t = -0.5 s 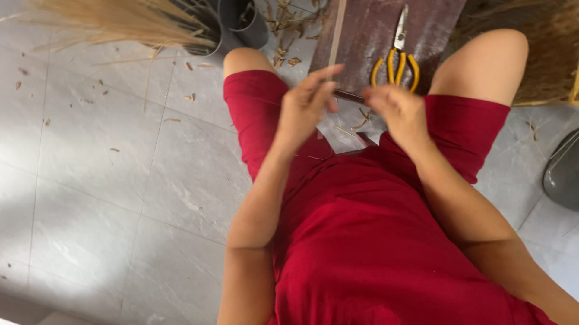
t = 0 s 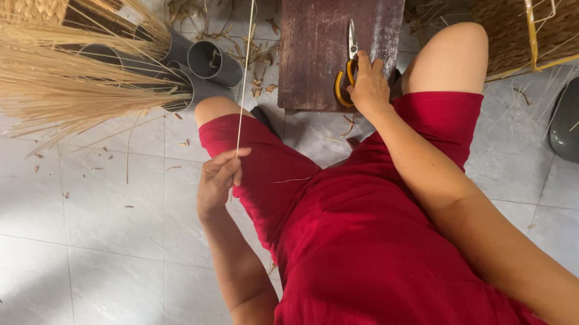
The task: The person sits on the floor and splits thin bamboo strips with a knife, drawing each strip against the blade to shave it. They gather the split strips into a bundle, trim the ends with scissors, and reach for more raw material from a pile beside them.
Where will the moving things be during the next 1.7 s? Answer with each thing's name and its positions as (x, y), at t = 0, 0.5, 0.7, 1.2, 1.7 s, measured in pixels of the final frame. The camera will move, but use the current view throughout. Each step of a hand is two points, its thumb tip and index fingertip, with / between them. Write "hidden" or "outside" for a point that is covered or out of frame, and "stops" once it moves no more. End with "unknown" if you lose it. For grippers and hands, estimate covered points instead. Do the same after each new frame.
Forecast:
yellow-handled scissors: (352, 62) (358, 62) (358, 59) (361, 46) (348, 65)
thin bamboo strip: (245, 77) (255, 90) (272, 97) (271, 98) (255, 89)
left hand: (237, 160)/(247, 150) (226, 183)/(236, 176) (228, 190)/(238, 184) (227, 187)/(237, 182) (236, 160)/(247, 152)
right hand: (349, 91)/(360, 56) (356, 75)/(346, 56) (357, 67)/(343, 53) (353, 51)/(346, 50) (341, 76)/(349, 50)

